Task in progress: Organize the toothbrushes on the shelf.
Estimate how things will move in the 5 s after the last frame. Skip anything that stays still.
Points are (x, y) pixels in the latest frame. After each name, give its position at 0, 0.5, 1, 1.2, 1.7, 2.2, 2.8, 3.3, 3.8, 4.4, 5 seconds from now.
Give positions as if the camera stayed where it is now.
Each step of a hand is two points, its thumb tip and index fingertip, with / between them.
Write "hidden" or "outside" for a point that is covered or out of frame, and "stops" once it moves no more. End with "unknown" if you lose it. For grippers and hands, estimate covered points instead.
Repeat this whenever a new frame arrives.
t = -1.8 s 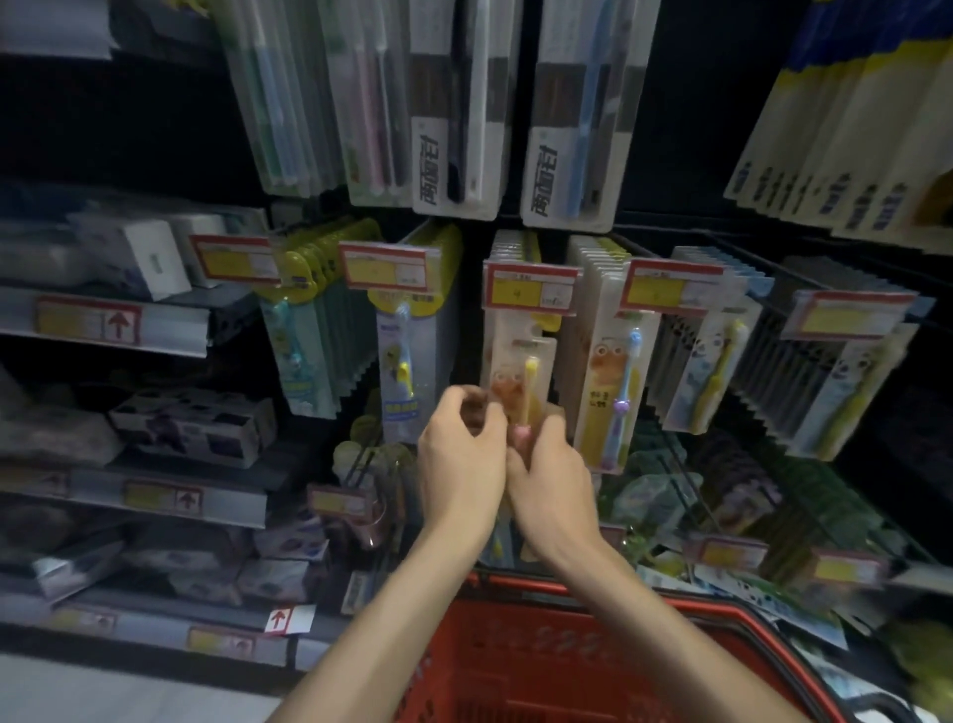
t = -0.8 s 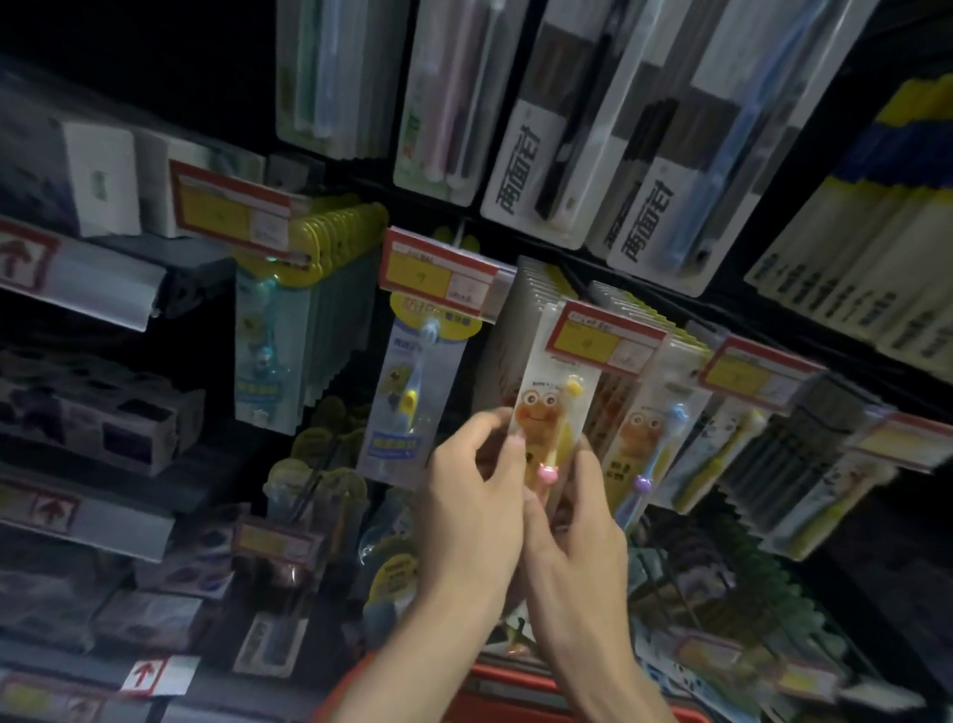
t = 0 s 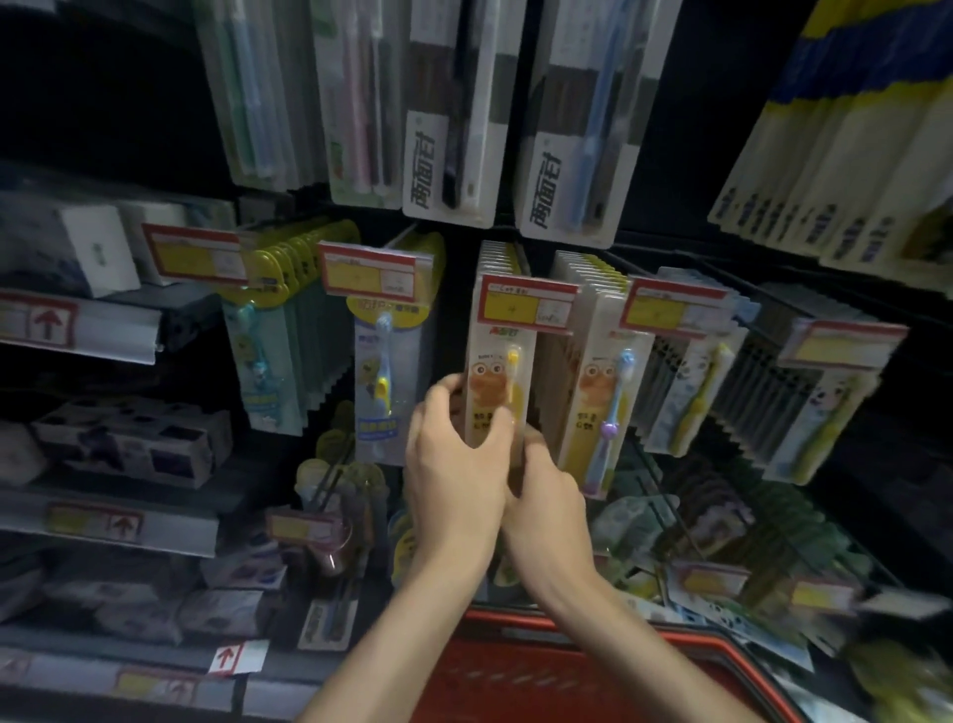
left hand: (505, 402)/(467, 371) (532, 373)/(461, 324) (534, 381)/(458, 316) (538, 387)/(455, 320) (517, 409)/(448, 357) (469, 434)/(460, 398) (379, 446)/(363, 416) (342, 400)/(335, 368) (344, 375)/(349, 335) (351, 387)/(355, 347) (352, 411)/(356, 372)
right hand: (485, 466)/(510, 418) (505, 463)/(517, 425) (519, 477)/(547, 409) (519, 468)/(541, 404) (514, 452)/(535, 401) (503, 447)/(526, 408) (434, 454)/(457, 405) (374, 428)/(428, 355) (377, 397)/(421, 314) (393, 421)/(425, 334) (391, 457)/(415, 386)

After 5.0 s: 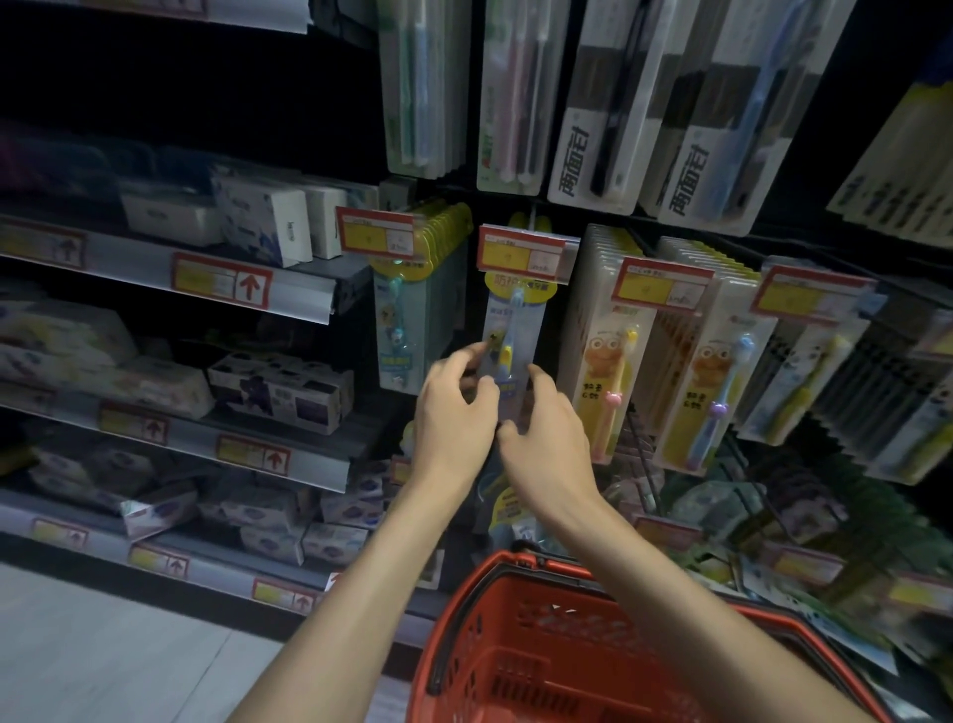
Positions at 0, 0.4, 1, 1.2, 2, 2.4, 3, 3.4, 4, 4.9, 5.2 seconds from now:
left hand: (482, 375)/(485, 342) (491, 399)/(490, 367) (491, 396)/(485, 344) (491, 405)/(500, 344) (450, 403)/(440, 358) (390, 392)/(370, 340) (398, 367)/(380, 305) (388, 357)/(367, 287) (393, 355)/(381, 303) (376, 359)/(371, 292) (383, 374)/(384, 318)
right hand: (512, 418)/(533, 358) (516, 433)/(531, 372) (525, 419)/(536, 355) (520, 407)/(525, 334) (483, 406)/(492, 346) (422, 366)/(427, 323) (418, 369)/(410, 299) (423, 355)/(426, 266) (412, 349)/(413, 264) (425, 358)/(417, 286) (428, 379)/(421, 315)

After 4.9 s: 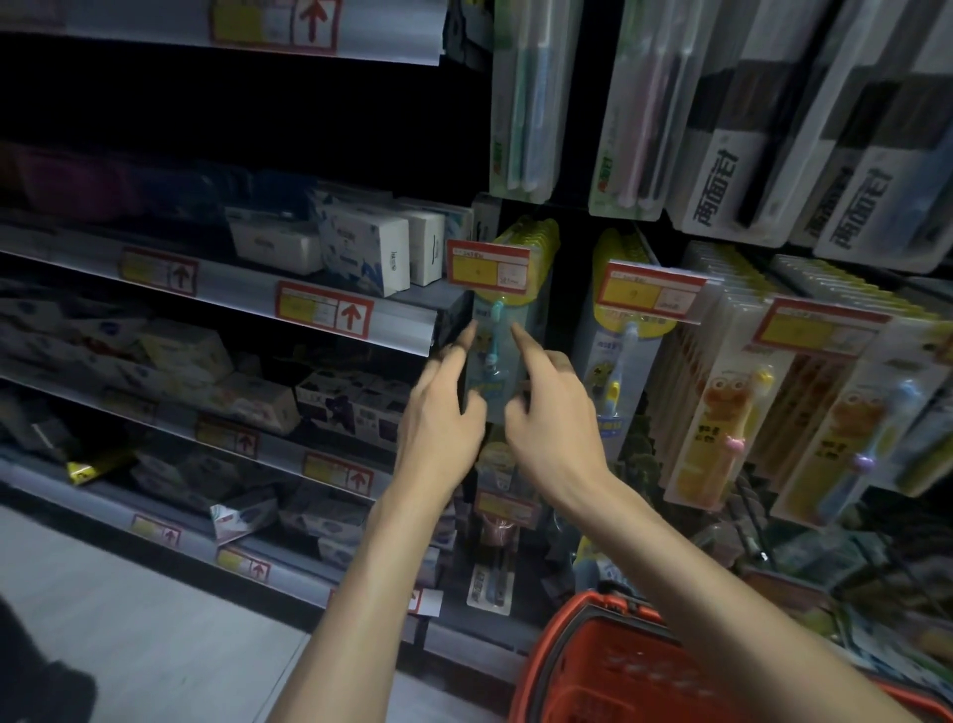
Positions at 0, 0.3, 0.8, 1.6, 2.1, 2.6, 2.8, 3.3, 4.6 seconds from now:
left hand: (470, 390)/(468, 321) (477, 406)/(478, 346) (438, 426)/(443, 370) (468, 419)/(479, 352) (476, 401)/(473, 341) (477, 389)/(473, 320) (478, 388)/(472, 316) (473, 400)/(471, 327) (560, 421)/(551, 362)
right hand: (524, 393)/(517, 316) (525, 413)/(517, 344) (507, 423)/(504, 363) (509, 414)/(504, 339) (508, 404)/(505, 334) (505, 401)/(506, 334) (505, 405)/(503, 333) (518, 384)/(516, 305) (622, 432)/(636, 371)

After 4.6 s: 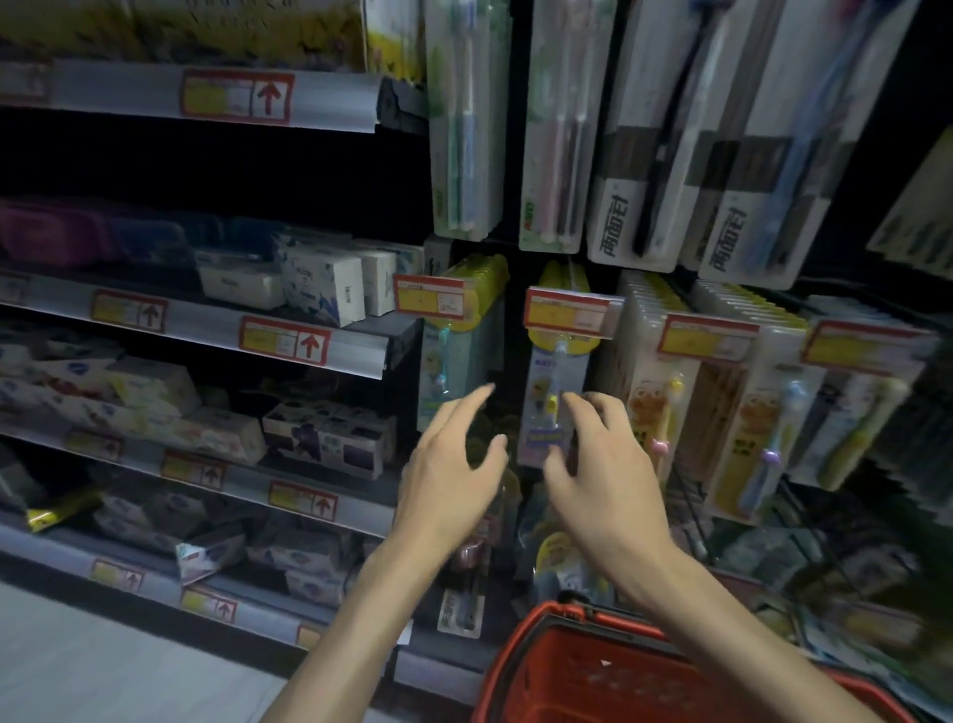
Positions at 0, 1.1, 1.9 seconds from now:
left hand: (501, 432)/(492, 379) (611, 450)/(595, 408) (668, 445)/(645, 403)
right hand: (555, 439)/(566, 384) (661, 448)/(674, 428) (666, 471)/(673, 405)

